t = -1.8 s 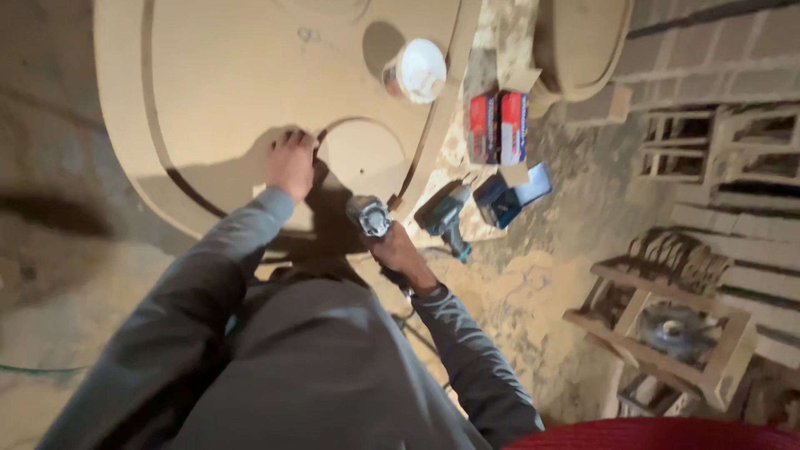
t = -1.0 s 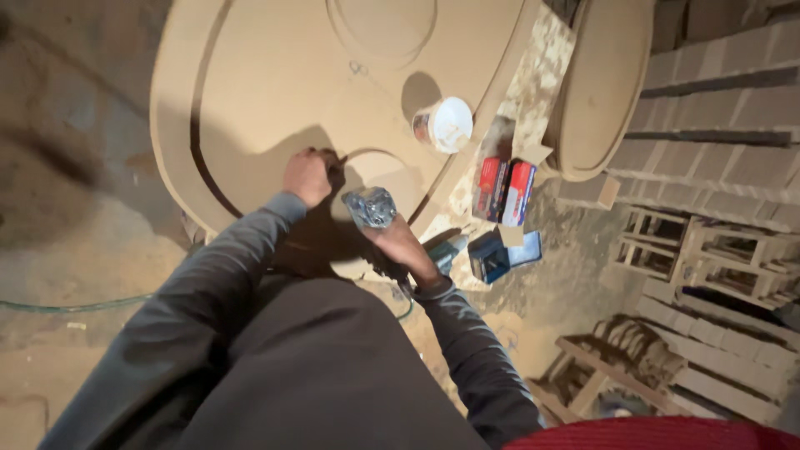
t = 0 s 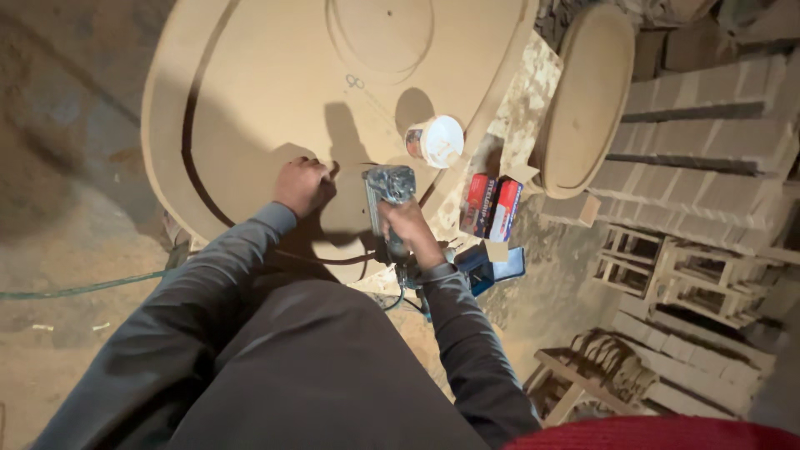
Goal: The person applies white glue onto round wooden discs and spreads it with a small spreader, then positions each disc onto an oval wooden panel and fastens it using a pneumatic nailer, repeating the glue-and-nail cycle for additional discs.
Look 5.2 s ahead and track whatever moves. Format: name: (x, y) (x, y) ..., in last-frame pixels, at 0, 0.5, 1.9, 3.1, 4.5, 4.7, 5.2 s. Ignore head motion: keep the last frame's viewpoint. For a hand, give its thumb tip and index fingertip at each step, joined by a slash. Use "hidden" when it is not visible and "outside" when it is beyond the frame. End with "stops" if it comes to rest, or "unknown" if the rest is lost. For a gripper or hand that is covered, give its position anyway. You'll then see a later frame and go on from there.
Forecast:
grey pneumatic nailer: (390, 204) (406, 206) (420, 235) (408, 259) (382, 222) (388, 214) (403, 212)
left hand: (339, 185)/(333, 180) (340, 187)/(335, 181) (376, 235)/(378, 224) (247, 223)/(233, 223) (264, 223)/(256, 206) stops
right hand: (375, 200)/(376, 207) (392, 197)/(391, 204) (411, 238)/(412, 242) (399, 265)/(396, 251) (371, 227)/(376, 235) (377, 222)/(379, 223) (393, 215)/(398, 218)

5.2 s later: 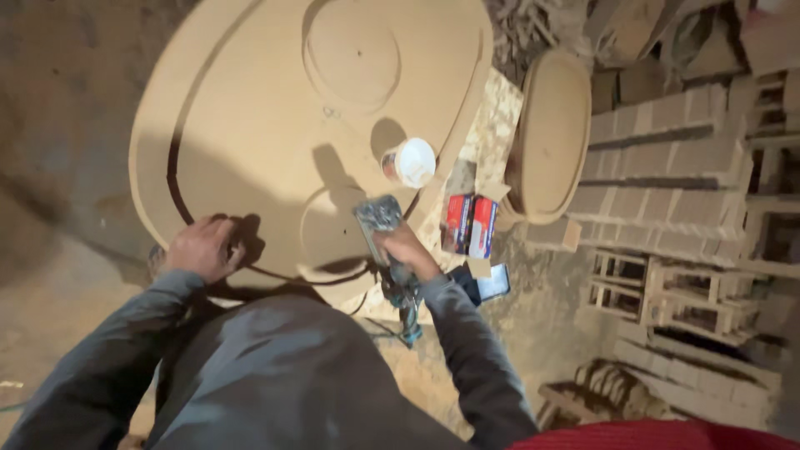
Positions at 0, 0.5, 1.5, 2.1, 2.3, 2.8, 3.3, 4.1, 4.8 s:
grey pneumatic nailer: (381, 230) (389, 240) (361, 259) (348, 228) (341, 230) (343, 237) stops
round wooden disc with center hole: (356, 51) (356, 51) (356, 51) (356, 51) (356, 51) (356, 51) (352, 58) (293, 114) (272, 162)
left hand: (243, 242)/(237, 222) (243, 238)/(235, 222) (248, 235)/(242, 224) (227, 228)/(235, 209) (223, 209)/(237, 205) (193, 232)/(219, 206) (99, 233)/(77, 247) (167, 163)/(174, 134) (241, 152)/(240, 155)
right hand: (371, 232)/(376, 235) (375, 242)/(380, 254) (349, 263)/(359, 250) (314, 245)/(346, 213) (308, 256)/(340, 224) (315, 97)/(363, 61) (285, 70)/(335, 33) (349, 153)/(343, 140) (425, 174)/(441, 172)

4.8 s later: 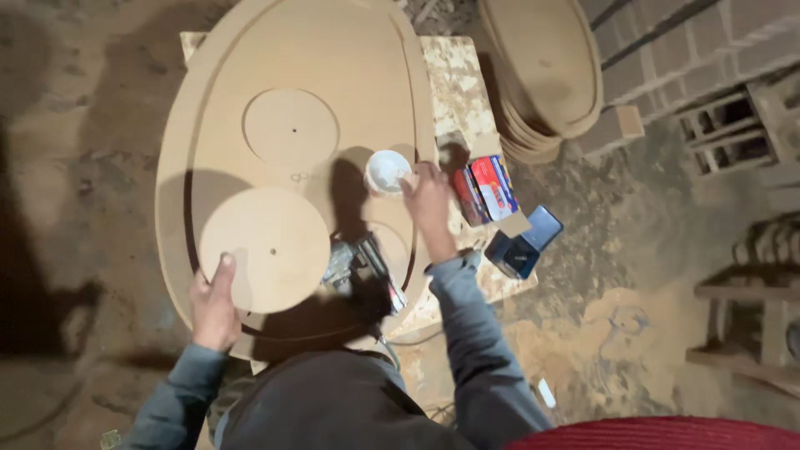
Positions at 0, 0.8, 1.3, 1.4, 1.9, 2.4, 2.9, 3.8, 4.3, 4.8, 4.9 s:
round wooden disc with center hole: (266, 250) (279, 255) (206, 253) (213, 261) (292, 241) (339, 233) (295, 229) (266, 220) (293, 232) (303, 242) (300, 239)
small flat glue spreader: (408, 184) (401, 176) (403, 174) (396, 178) (394, 185) (392, 187) (347, 228) (330, 263) (340, 191) (320, 192) (300, 213)
left hand: (234, 260)/(241, 259) (180, 299)/(218, 269) (162, 276)/(171, 266) (165, 277)/(176, 263) (244, 247)/(260, 245) (282, 223)/(301, 218) (212, 240)/(244, 219) (204, 261)/(222, 245) (235, 258)/(255, 259) (258, 263)/(261, 245) (257, 260)/(261, 243)
right hand: (396, 181)/(409, 171) (413, 179)/(408, 179) (414, 177)/(406, 170) (406, 181)/(395, 174) (406, 185)/(401, 178) (422, 186)/(418, 182) (401, 266)/(369, 249) (349, 266)/(355, 258) (374, 212)/(378, 192) (335, 204)/(333, 193) (320, 234)/(313, 223)

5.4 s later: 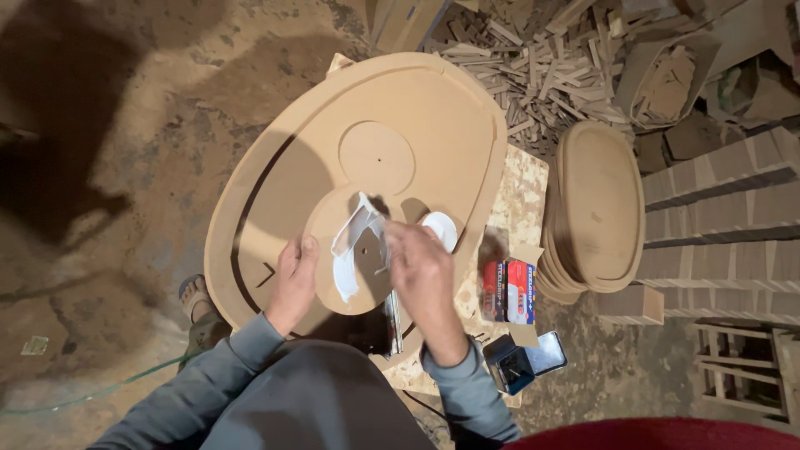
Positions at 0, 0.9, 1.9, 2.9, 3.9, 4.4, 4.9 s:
round wooden disc with center hole: (356, 250) (329, 240) (314, 241) (307, 215) (325, 228) (315, 218) (340, 227)
small flat glue spreader: (360, 228) (366, 287) (382, 249) (376, 257) (398, 221) (347, 273) (310, 230)
left hand: (310, 239)/(320, 223) (268, 192)/(303, 200) (255, 177)/(287, 194) (218, 190)/(249, 205) (248, 217)/(265, 230) (236, 221)/(260, 209) (273, 231)/(287, 222)
right hand: (389, 238)/(387, 222) (420, 314)/(394, 292) (437, 286)/(415, 257) (410, 304)/(397, 275) (417, 264)/(412, 238) (379, 310)/(375, 286) (334, 282)/(326, 253)

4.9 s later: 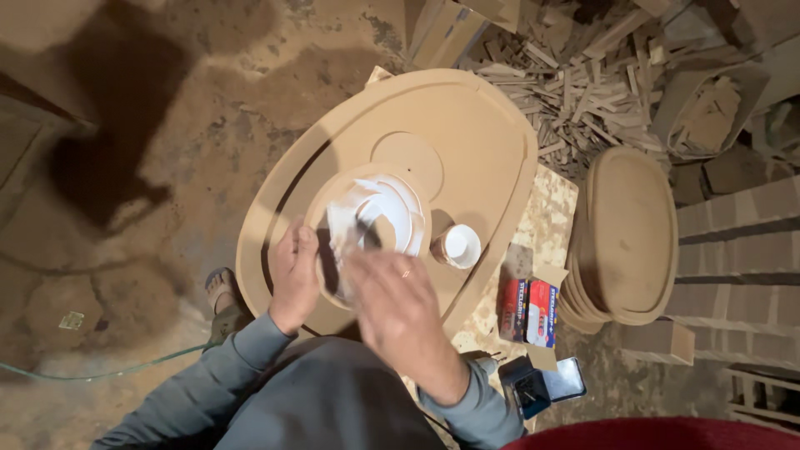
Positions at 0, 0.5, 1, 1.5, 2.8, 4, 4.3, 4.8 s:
round wooden disc with center hole: (369, 234) (372, 234) (347, 224) (328, 225) (328, 234) (311, 239) (326, 238) (331, 243)
small flat glue spreader: (342, 234) (344, 238) (387, 224) (319, 314) (368, 282) (477, 262) stops
left hand: (306, 233)/(319, 225) (305, 224)/(318, 241) (266, 197)/(292, 214) (246, 195)/(276, 209) (241, 198)/(268, 221) (229, 201)/(260, 212) (227, 196)/(277, 197) (251, 183)/(285, 194)
right hand: (361, 287)/(356, 258) (372, 294)/(359, 264) (434, 273)/(413, 246) (366, 364)/(337, 324) (415, 316)/(395, 294) (482, 269)/(488, 267) (498, 268)/(505, 265) (462, 267)/(446, 257)

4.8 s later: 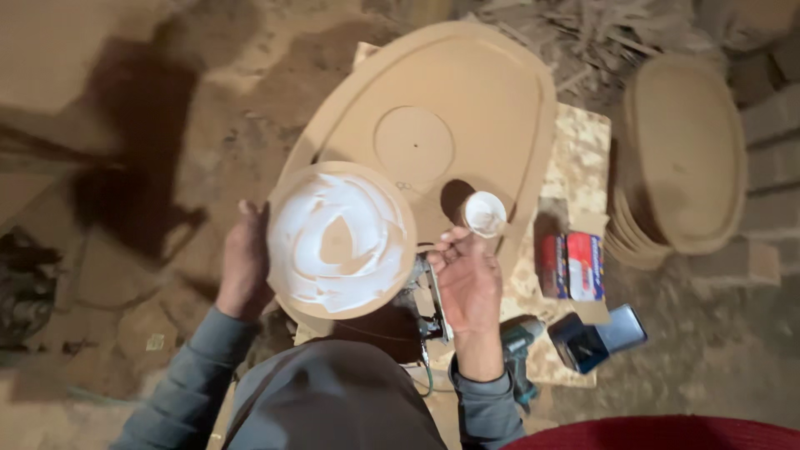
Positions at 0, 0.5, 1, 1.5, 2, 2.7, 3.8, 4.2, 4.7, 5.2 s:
round wooden disc with center hole: (340, 241) (312, 225) (305, 226) (306, 233) (408, 268) (480, 380) (457, 402) (412, 371) (373, 274) (338, 240)
left hand: (244, 202)/(285, 202) (225, 168)/(269, 185) (232, 154)/(255, 181) (240, 149)/(267, 161) (315, 250)/(309, 242) (288, 288)/(292, 283) (398, 268)/(408, 248) (300, 282)/(309, 281) (282, 284)/(298, 281) (289, 282)/(296, 279)
right hand: (475, 242)/(456, 234) (408, 244)/(395, 243) (387, 258)/(376, 240) (379, 271)/(366, 249) (435, 329)/(434, 302) outside/(483, 424) outside/(470, 439) (429, 434)/(429, 407) (392, 312)/(394, 307) (334, 278)/(339, 253)

